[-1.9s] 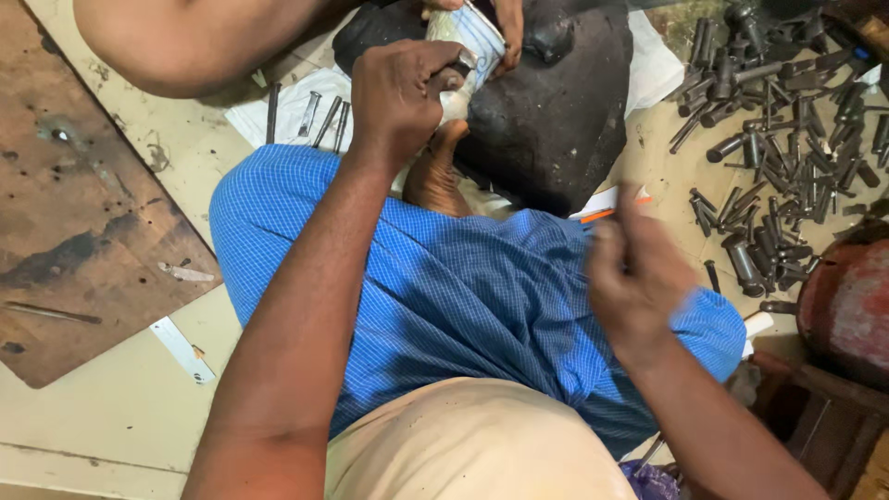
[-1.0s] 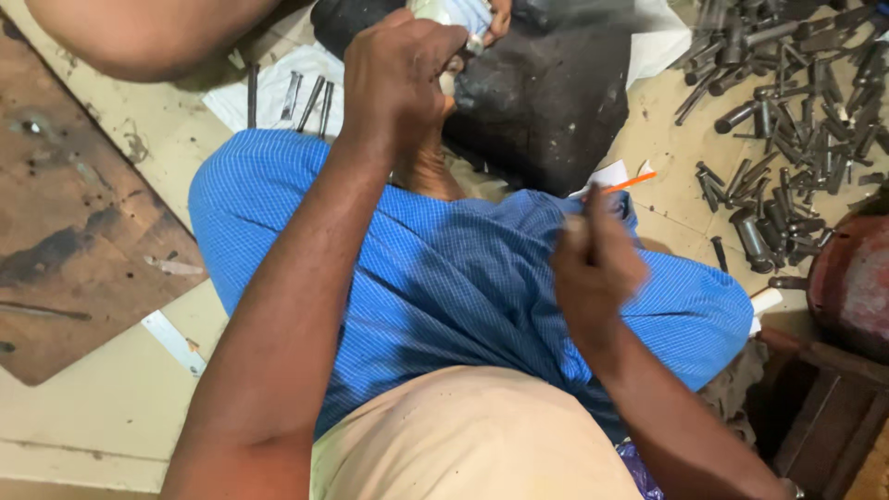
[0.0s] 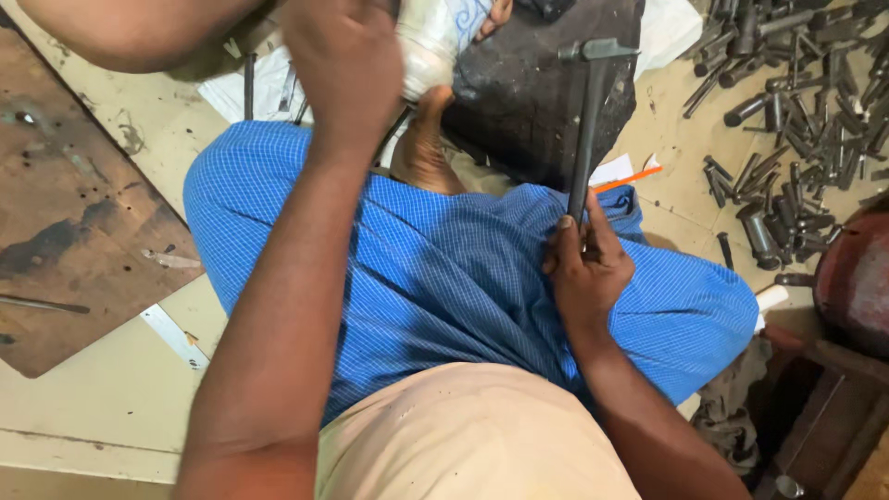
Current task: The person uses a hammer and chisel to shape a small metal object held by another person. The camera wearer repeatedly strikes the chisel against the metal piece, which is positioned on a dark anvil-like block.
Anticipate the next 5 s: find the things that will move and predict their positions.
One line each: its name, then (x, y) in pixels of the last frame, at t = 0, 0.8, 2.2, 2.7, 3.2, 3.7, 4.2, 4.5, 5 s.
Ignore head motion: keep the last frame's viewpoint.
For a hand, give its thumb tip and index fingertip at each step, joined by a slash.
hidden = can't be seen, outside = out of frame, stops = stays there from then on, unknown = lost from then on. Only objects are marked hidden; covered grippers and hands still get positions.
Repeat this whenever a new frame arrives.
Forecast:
hammer with dark handle: (588, 132) (570, 146) (641, 25) (649, 88) (802, 39) (768, 47) (697, 124) (791, 84) (550, 94)
small steel chisel: (432, 22) outside (442, 6) (450, 10) (442, 12) (440, 9) (447, 25) (455, 35) (461, 27)
left hand: (382, 7)/(380, 4) (390, 2)/outside (452, 27)/(460, 1) (453, 27)/(455, 10) (442, 23)/(448, 1) (444, 27)/(449, 5) (445, 30)/(449, 14) (448, 35)/(453, 24) (450, 39)/(459, 30)
right hand: (558, 225)/(575, 193) (552, 238)/(571, 205) (671, 180)/(703, 99) (646, 196)/(672, 123) (692, 220)/(741, 165) (715, 199)/(755, 133) (602, 199)/(632, 127) (642, 205)/(687, 142) (592, 200)/(614, 153)

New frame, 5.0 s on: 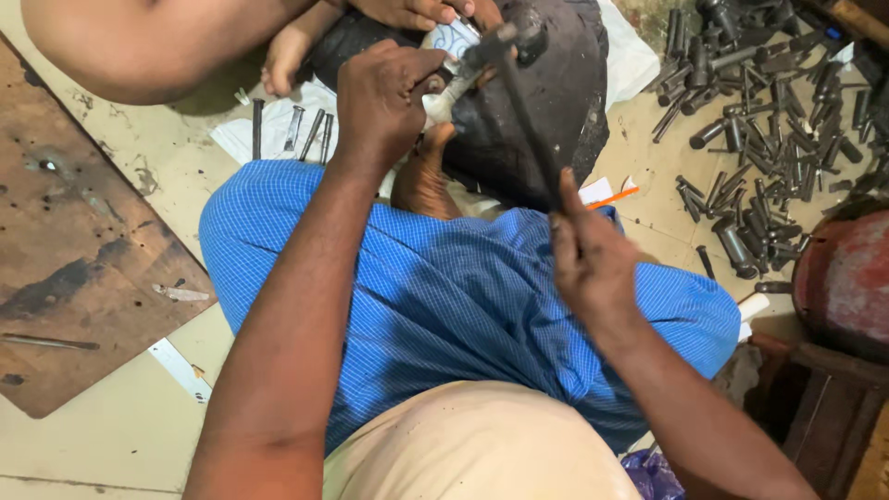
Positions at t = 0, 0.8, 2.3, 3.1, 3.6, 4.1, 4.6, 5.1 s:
hammer with dark handle: (529, 125) (645, 137) (560, 171) (569, 139) (728, 101) (529, 118) (611, 148) (569, 145)
small steel chisel: (446, 68) (462, 85) (365, 45) (403, 39) (426, 57) (434, 67) (450, 72) (466, 73)
left hand: (437, 79)/(444, 70) (446, 113)/(458, 74) (374, 51)/(357, 47) (410, 64)/(413, 41) (429, 72)/(431, 47) (432, 73)/(435, 55) (425, 81)/(444, 59) (438, 88)/(459, 74)
right hand: (572, 219)/(589, 176) (567, 236)/(591, 201) (539, 257)/(558, 221) (566, 246)/(584, 203) (652, 216)/(671, 178) (572, 212)/(589, 162) (556, 233)/(583, 194) (534, 241)/(551, 208)

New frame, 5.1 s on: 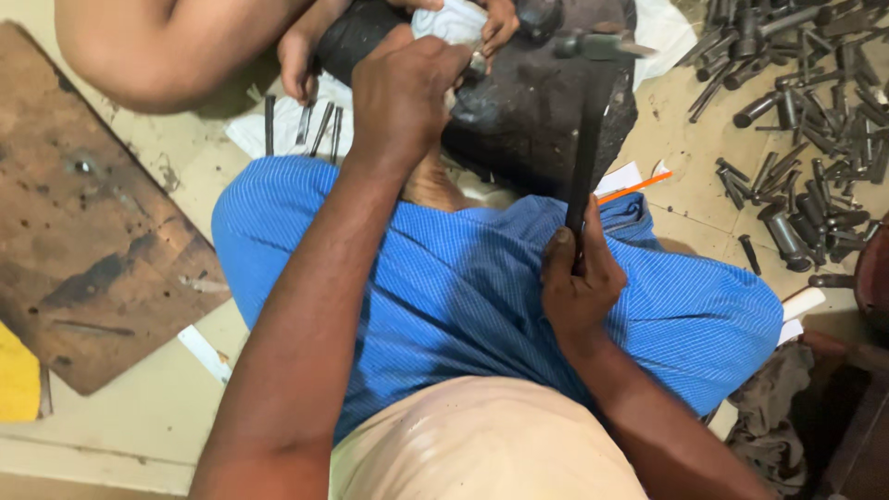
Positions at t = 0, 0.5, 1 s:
hammer with dark handle: (589, 132) (551, 126) (656, 131)
small steel chisel: (471, 65) (381, 29) (413, 48)
left hand: (444, 83)/(463, 67) (387, 48)/(385, 21) (417, 64)/(417, 44)
right hand: (554, 235)/(571, 199) (554, 235)/(568, 192) (606, 198)/(607, 164)

